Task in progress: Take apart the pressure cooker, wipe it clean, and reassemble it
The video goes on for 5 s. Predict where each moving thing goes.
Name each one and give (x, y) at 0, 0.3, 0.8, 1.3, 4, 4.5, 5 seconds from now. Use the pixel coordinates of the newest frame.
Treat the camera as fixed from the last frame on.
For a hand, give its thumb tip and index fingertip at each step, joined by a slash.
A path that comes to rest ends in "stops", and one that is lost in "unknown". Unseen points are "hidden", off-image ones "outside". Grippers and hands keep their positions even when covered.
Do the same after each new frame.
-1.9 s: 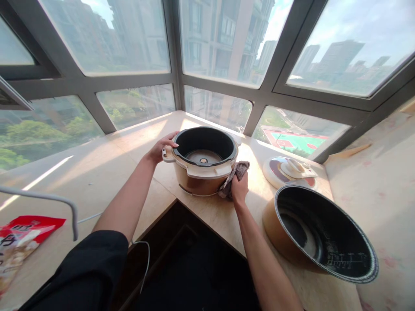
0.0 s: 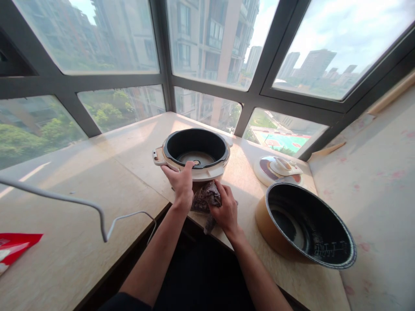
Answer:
gold and white pressure cooker body: (196, 162) (194, 166) (193, 167) (184, 169) hidden (189, 162) (188, 160)
gray patterned cloth: (207, 200) (221, 193) (229, 182) (215, 193) (222, 170) (228, 166) (223, 142)
left hand: (192, 160)/(175, 158) (181, 165)/(169, 161) (170, 160)/(168, 155) (154, 155)/(162, 146) unknown
right hand: (214, 202)/(215, 179) (226, 191)/(234, 176) (232, 174)/(236, 168) (218, 184)/(225, 176) (227, 158)/(230, 148) (224, 149)/(225, 151) (213, 130)/(214, 132)

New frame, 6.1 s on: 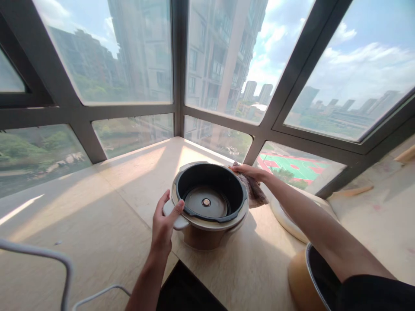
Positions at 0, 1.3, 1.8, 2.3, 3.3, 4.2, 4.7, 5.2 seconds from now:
gold and white pressure cooker body: (209, 203) (212, 197) (209, 196) (209, 196) (220, 201) stops
gray patterned cloth: (253, 188) (234, 238) (222, 258) (254, 303) outside outside outside outside
black-lined inner pot: (314, 281) (314, 281) (314, 281) (314, 281) (314, 281) outside (342, 291) (331, 286)
left hand: (180, 198)/(169, 191) (180, 173)/(180, 173) (185, 174)/(183, 173) (184, 175)/(183, 177) (294, 294)/(280, 276) (327, 295)/(322, 266) (294, 262)/(294, 251) (286, 244)/(294, 237)
right hand: (230, 168)/(232, 174) (255, 219)/(252, 220) (245, 236)/(241, 234) (259, 278)/(254, 260) (271, 310)/(270, 287) outside outside outside

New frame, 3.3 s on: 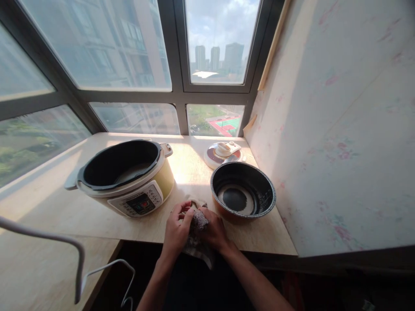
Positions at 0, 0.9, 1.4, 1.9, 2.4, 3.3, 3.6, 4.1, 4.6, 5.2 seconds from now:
gray patterned cloth: (198, 229) (268, 234) (262, 207) (252, 217) (249, 222) (235, 240) (236, 230) (246, 213) (245, 215) (238, 232)
black-lined inner pot: (242, 191) (239, 191) (225, 188) (218, 189) (219, 189) (216, 190) (213, 188) (210, 194) stops
left hand: (193, 209)/(191, 204) (219, 197)/(220, 182) (203, 189)/(204, 183) (197, 182)/(205, 173) (200, 178)/(202, 175) (201, 203)/(195, 185) (193, 197)/(192, 181) (186, 190)/(196, 174) (181, 180)/(180, 179) (192, 205)/(187, 190)
right hand: (196, 227)/(195, 215) (270, 216)/(271, 215) (257, 189)/(261, 187) (253, 198)/(255, 197) (253, 201)/(253, 200) (236, 221)/(240, 211) (238, 213)/(238, 203) (243, 195)/(243, 194) (243, 196)/(243, 194) (238, 214)/(238, 208)

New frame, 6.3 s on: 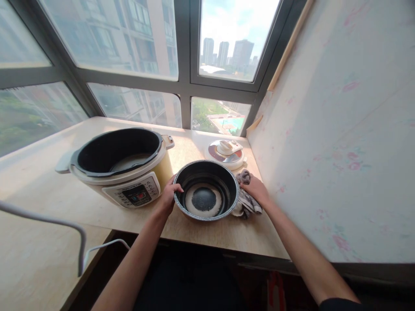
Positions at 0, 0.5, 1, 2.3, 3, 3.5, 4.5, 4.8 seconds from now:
gray patterned cloth: (246, 197) (259, 208) (249, 192) stops
black-lined inner pot: (206, 191) (205, 192) (207, 192) (144, 124) (85, 130) (109, 143) (126, 154) (128, 154)
left hand: (181, 189)/(186, 175) (182, 187)/(185, 176) (179, 178)/(186, 174) (69, 116)/(61, 82) (21, 128)/(5, 103) (66, 150)/(66, 133) (84, 160)/(83, 150) (83, 160)/(83, 151)
right hand: (239, 183)/(244, 177) (254, 185)/(250, 170) (240, 191)/(236, 184) (196, 100)/(209, 83) (118, 104)/(137, 92) (133, 124)/(146, 113) (155, 148)/(154, 137) (156, 150)/(158, 133)

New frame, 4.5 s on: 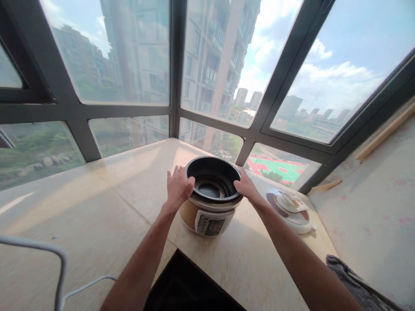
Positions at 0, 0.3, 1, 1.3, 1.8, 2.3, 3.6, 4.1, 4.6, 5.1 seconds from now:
gold and white pressure cooker body: (209, 207) (209, 207) (212, 207) (212, 207) (216, 214) (230, 225) (231, 226) (232, 226) (230, 225) (229, 222)
black-lined inner pot: (213, 181) (212, 181) (214, 179) (214, 181) (218, 189) (236, 198) (238, 198) (239, 198) (237, 198) (236, 197)
left hand: (190, 178)/(187, 169) (189, 177)/(187, 169) (184, 170)/(187, 166) (184, 171)/(188, 168) (184, 174)/(191, 173) (201, 176)/(207, 175) unknown

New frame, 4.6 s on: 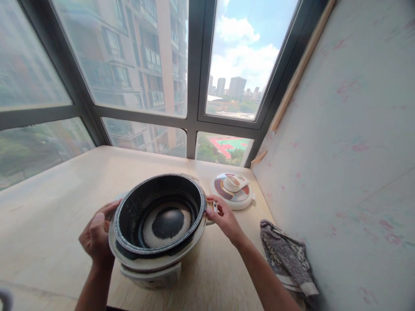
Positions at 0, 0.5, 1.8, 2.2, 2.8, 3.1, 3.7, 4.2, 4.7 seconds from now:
round cooker lid with white handle: (233, 189) (229, 189) (230, 190) (231, 191) (232, 190) (233, 190) (233, 190) (238, 190) (233, 172)
right hand: (209, 209)/(207, 199) (226, 181)/(227, 175) (223, 180)/(228, 176) (226, 179)/(228, 175) (227, 178)/(230, 176) (228, 178)/(233, 177) (228, 178)/(232, 177) (233, 177)/(237, 177) (232, 151)/(234, 151)

